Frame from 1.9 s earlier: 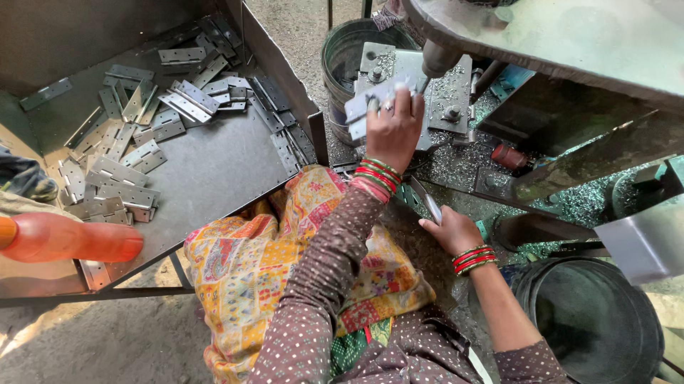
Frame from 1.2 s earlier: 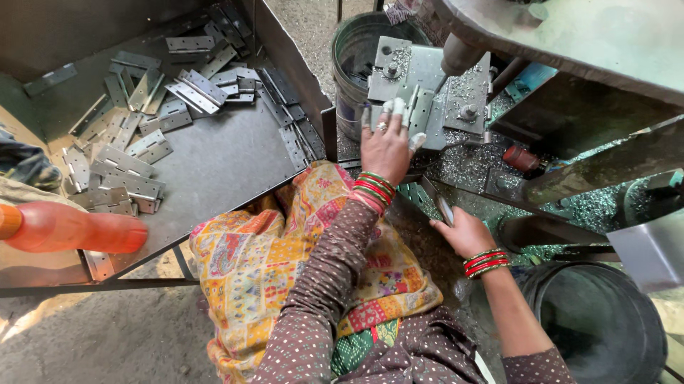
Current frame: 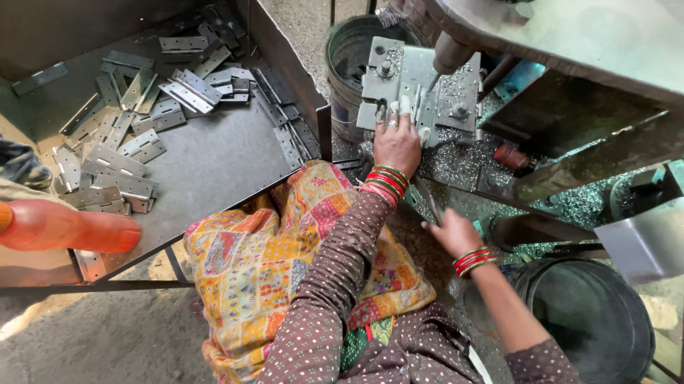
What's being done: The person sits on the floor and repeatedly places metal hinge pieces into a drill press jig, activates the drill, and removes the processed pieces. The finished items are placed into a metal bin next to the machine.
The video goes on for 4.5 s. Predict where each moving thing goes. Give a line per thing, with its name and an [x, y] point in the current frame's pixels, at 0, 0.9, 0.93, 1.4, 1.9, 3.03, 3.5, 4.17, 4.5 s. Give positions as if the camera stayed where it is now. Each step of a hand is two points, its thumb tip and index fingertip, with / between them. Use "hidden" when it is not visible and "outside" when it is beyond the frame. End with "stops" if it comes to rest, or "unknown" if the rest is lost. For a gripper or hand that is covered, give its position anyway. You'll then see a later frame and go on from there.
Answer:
steel butt hinge: [418, 109] [419, 94] [418, 94] [419, 89] [420, 90] [409, 60] [417, 62] stops
steel butt hinge: [142, 149] [142, 149] [142, 149] [142, 149] [142, 149] [142, 149] [142, 149] [142, 149] [177, 146]
steel lever handle: [435, 211] [442, 204] [441, 204] [441, 205] [438, 213] [435, 217] [450, 200] [456, 193] [459, 190]
dirty beige cloth: [19, 192] [19, 192] [19, 192] [19, 192] [19, 192] hidden hidden hidden [41, 206]
left hand: [411, 128]/[406, 121] [416, 129]/[412, 122] [415, 128]/[411, 119] [412, 125]/[408, 119] [413, 124]/[410, 115] [403, 113]/[402, 110] [193, 171]/[169, 166] unknown
right hand: [426, 224]/[448, 223] [431, 216]/[453, 221] [430, 217]/[452, 220] [432, 221]/[452, 220] [428, 223]/[449, 220] [423, 227]/[434, 216] [438, 217]/[459, 216] unknown

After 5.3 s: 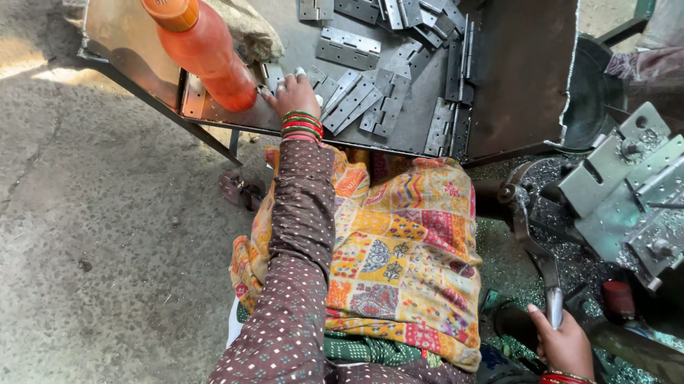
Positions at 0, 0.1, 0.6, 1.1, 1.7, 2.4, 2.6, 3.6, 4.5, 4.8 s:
steel butt hinge: [318, 90] [313, 85] [343, 98] [614, 195] [632, 233] [629, 231] [635, 230] [634, 208] [655, 201] [652, 202]
steel lever handle: [554, 304] [552, 304] [556, 303] [548, 311] [540, 311] [506, 306] [496, 305] [506, 307] [521, 304] [502, 305]
left hand: [309, 89]/[301, 70] [308, 94]/[299, 73] [325, 116]/[331, 90] [593, 233]/[606, 223] [602, 256]/[600, 235] [598, 248]/[599, 232] [596, 254]/[596, 239] [595, 233]/[597, 214] [603, 226]/[595, 220] [599, 226]/[600, 216]
right hand: [531, 307]/[538, 325] [530, 307]/[538, 326] [532, 306]/[544, 323] [529, 314]/[536, 328] [523, 313]/[534, 325] [489, 307]/[503, 318] [482, 303]/[494, 308] [493, 307]/[506, 318] [503, 308]/[516, 321] [488, 306]/[503, 318]

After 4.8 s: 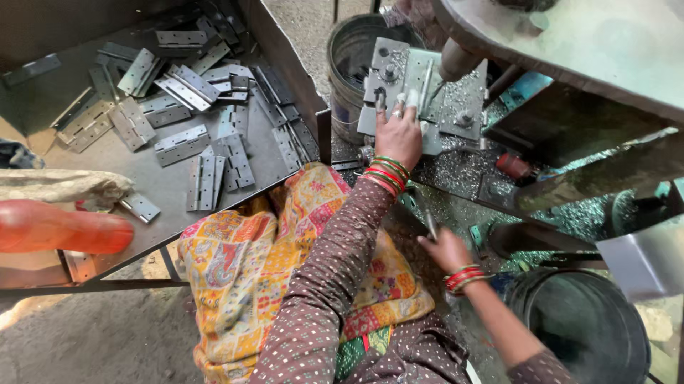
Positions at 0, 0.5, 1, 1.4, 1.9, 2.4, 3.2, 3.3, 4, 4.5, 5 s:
steel butt hinge: [425, 83] [427, 53] [431, 63] [421, 114] [432, 115] [399, 121] [426, 109] [426, 107] [422, 94] [427, 78] [429, 66]
steel lever handle: [431, 225] [433, 216] [431, 226] [440, 211] [442, 211] [444, 211] [435, 223] [442, 212] [429, 228] [433, 219] [439, 217]
left hand: [413, 124]/[413, 116] [418, 100]/[417, 104] [416, 107]/[413, 111] [418, 162]/[414, 159] [442, 125]/[429, 114] [422, 146]/[389, 123] [422, 136]/[417, 122] [421, 136]/[416, 123] [426, 119]/[414, 105] [423, 114]/[419, 108] [417, 112]/[416, 108]
right hand: [421, 235]/[442, 233] [423, 228]/[442, 227] [418, 232]/[434, 230] [430, 223]/[450, 225] [431, 224]/[451, 226] [432, 221]/[452, 225] [423, 233]/[444, 232] [433, 229]/[454, 229] [420, 233]/[438, 233] [424, 233]/[441, 235] [429, 232]/[450, 236]

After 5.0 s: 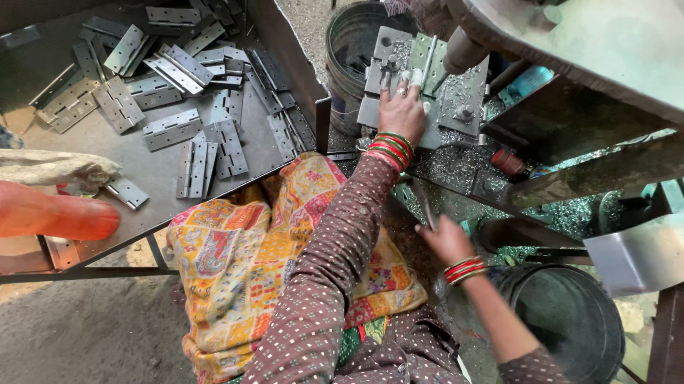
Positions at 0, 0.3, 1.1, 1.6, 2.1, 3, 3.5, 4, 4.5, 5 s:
steel butt hinge: [202, 169] [202, 169] [198, 161] [194, 157] [195, 155] [245, 151] [413, 107] [423, 109] stops
left hand: [415, 109]/[413, 105] [406, 127]/[405, 121] [203, 176]/[188, 165] [215, 176]/[176, 162] [206, 174]/[182, 157] [237, 146]/[218, 135] [422, 132]/[397, 103] [424, 131]/[410, 115] [425, 132]/[409, 118] [415, 144]/[411, 132]
right hand: [420, 230]/[440, 235] [411, 230]/[427, 223] [420, 222]/[436, 227] [419, 221]/[437, 229] [421, 220]/[439, 226] [419, 220]/[436, 222] [425, 225]/[444, 226] [426, 221]/[447, 225] [417, 232]/[435, 229] [413, 235]/[431, 229]

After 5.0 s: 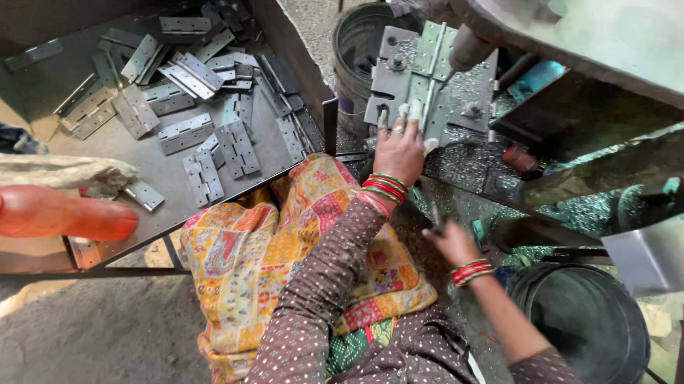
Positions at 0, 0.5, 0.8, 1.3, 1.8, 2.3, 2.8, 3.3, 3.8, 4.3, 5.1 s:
steel butt hinge: [427, 102] [426, 78] [427, 83] [433, 66] [434, 57] [429, 71] [444, 132] [398, 107] [427, 109] [426, 101] [427, 81]
steel lever handle: [436, 218] [434, 210] [436, 212] [431, 218] [434, 218] [447, 201] [444, 201] [445, 201] [449, 202] [430, 221] [440, 209]
left hand: [422, 138]/[417, 126] [421, 114]/[415, 101] [419, 119]/[413, 109] [423, 109]/[421, 104] [419, 95]/[418, 93] [419, 121]/[415, 123] [442, 143]/[425, 132] [419, 118]/[417, 105] [434, 145]/[421, 121] [420, 133]/[417, 121] [420, 119]/[419, 114]
right hand: [422, 229]/[441, 222] [423, 224]/[442, 224] [424, 224]/[443, 222] [421, 226]/[440, 222] [423, 226]/[441, 223] [433, 216]/[453, 214] [432, 213]/[454, 211] [432, 214]/[453, 216] [433, 215]/[454, 215] [419, 232]/[437, 228] [429, 222]/[450, 220]

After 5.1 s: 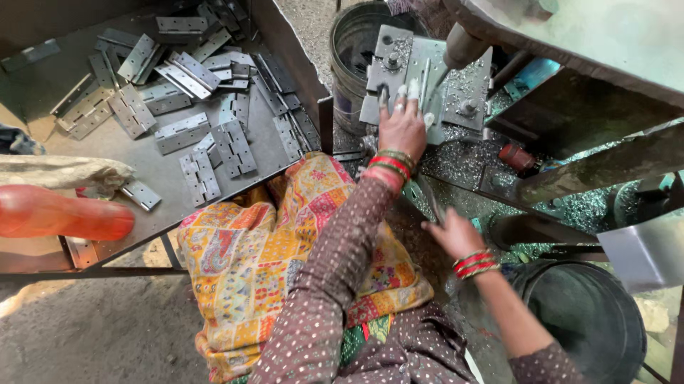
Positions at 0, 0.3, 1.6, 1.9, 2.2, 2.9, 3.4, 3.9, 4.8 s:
steel butt hinge: [424, 83] [426, 81] [431, 53] [431, 53] [431, 53] [431, 53] [431, 53] [431, 53] hidden
steel butt hinge: [234, 147] [234, 147] [212, 149] [214, 145] [256, 136] [430, 114] [423, 107] [421, 102] [425, 75]
steel lever handle: [437, 211] [425, 224] [440, 206] [442, 201] [442, 205] [443, 204] [432, 216] stops
left hand: [416, 121]/[416, 116] [419, 120]/[414, 109] [242, 158]/[216, 148] [236, 157]/[220, 148] [244, 142]/[235, 125] [418, 154]/[414, 140] [416, 132]/[412, 120] [419, 137]/[413, 125] [420, 112]/[415, 111]
right hand: [426, 224]/[446, 222] [413, 234]/[432, 228] [426, 220]/[442, 226] [428, 219]/[445, 225] [431, 220]/[448, 222] [428, 219]/[453, 220] [419, 230]/[441, 228] [416, 232]/[432, 228] [420, 230]/[440, 230]

